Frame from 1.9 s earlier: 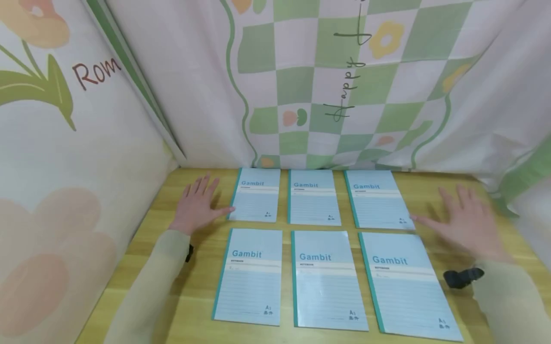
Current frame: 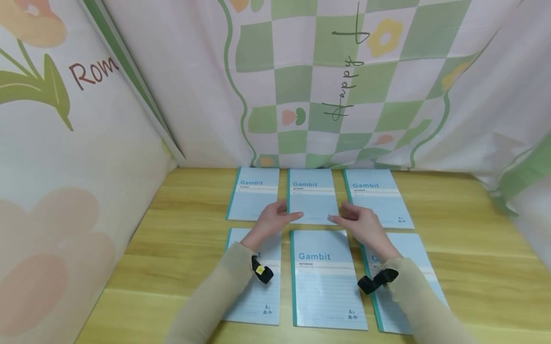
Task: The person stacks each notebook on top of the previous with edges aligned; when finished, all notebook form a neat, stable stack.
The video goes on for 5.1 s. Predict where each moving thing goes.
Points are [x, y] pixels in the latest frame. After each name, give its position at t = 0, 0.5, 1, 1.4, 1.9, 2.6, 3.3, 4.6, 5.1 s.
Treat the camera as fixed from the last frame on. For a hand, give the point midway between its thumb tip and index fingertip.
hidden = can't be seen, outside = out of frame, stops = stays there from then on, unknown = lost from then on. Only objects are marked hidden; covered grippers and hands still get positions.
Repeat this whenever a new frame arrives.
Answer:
light blue Gambit notebook: [313, 196] [313, 196] [311, 197] [311, 196] [312, 195] [297, 202] [271, 198] [256, 194] [255, 194]
left hand: [305, 206] [305, 206] [307, 206] [307, 208] [306, 207] [283, 218] [258, 213] [242, 205] [242, 205]
right hand: [348, 209] [345, 212] [346, 211] [349, 208] [348, 210] [335, 218] [307, 213] [286, 206] [286, 207]

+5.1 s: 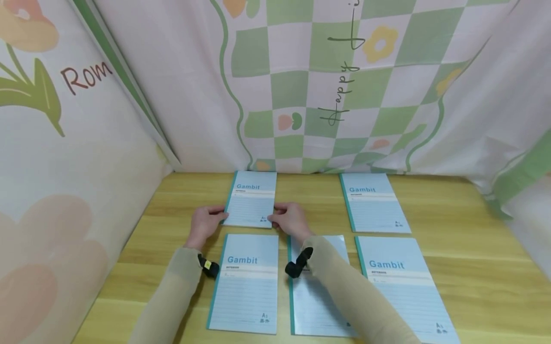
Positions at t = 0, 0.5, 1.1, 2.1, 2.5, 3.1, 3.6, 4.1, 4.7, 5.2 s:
light blue Gambit notebook: [246, 282] [246, 282] [246, 282] [246, 282] [246, 282] [246, 282] [246, 283] [248, 285] [246, 281] [249, 266]
left hand: [238, 209] [237, 210] [231, 211] [232, 250] [231, 259] [231, 260] [230, 258] [232, 260] [237, 260] [235, 249]
right hand: [282, 211] [282, 210] [282, 213] [287, 261] [286, 272] [286, 276] [286, 277] [287, 277] [287, 272] [288, 273]

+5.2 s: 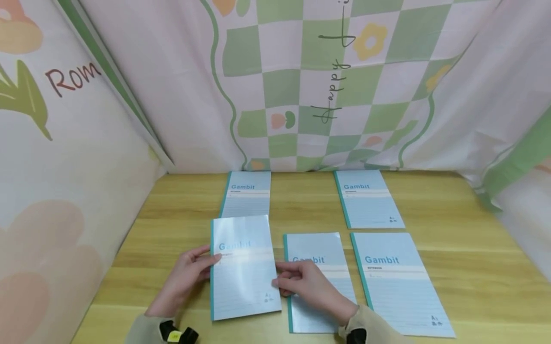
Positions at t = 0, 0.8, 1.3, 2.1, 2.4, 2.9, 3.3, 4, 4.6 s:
light blue Gambit notebook: [244, 266] [251, 255] [253, 245] [252, 227] [250, 219] [246, 206] [246, 200] stops
left hand: [231, 250] [238, 242] [238, 247] [236, 242] [234, 231] [232, 217] [232, 210] [232, 205] [233, 205]
right hand: [285, 272] [292, 258] [294, 250] [291, 232] [289, 224] [283, 218] [281, 213] stops

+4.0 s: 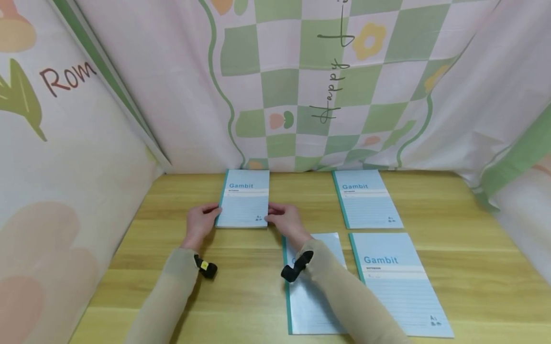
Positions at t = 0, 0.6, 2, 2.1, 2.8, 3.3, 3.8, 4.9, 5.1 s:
left hand: [231, 205] [231, 206] [227, 199] [231, 199] [260, 224] [282, 251] [295, 264] [299, 266] [300, 266]
right hand: [278, 210] [277, 211] [293, 195] [295, 194] [328, 213] [348, 238] [351, 254] [351, 260] [352, 260]

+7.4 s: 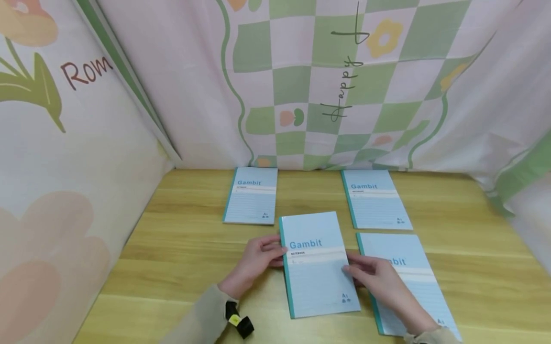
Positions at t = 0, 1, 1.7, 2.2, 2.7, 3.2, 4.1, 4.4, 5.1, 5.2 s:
light blue Gambit notebook: [318, 263] [304, 242] [302, 220] [294, 216] [282, 211] [270, 202] [254, 193] stops
left hand: [296, 242] [282, 225] [286, 239] [278, 238] [266, 232] [254, 225] [237, 211] stops
right hand: [355, 260] [346, 256] [343, 237] [333, 231] [319, 229] [305, 222] [285, 212] stops

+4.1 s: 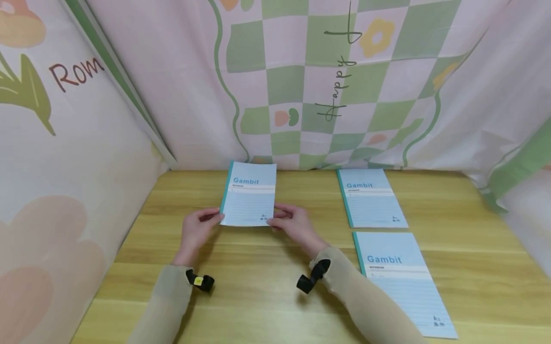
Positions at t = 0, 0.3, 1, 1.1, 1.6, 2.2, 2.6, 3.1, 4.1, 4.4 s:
left hand: [233, 212] [233, 213] [232, 211] [232, 211] [232, 211] [229, 209] [230, 204] [252, 211] [298, 237] [316, 248]
right hand: [281, 213] [279, 213] [279, 212] [279, 212] [280, 213] [287, 206] [300, 201] [326, 209] [383, 228] [399, 231]

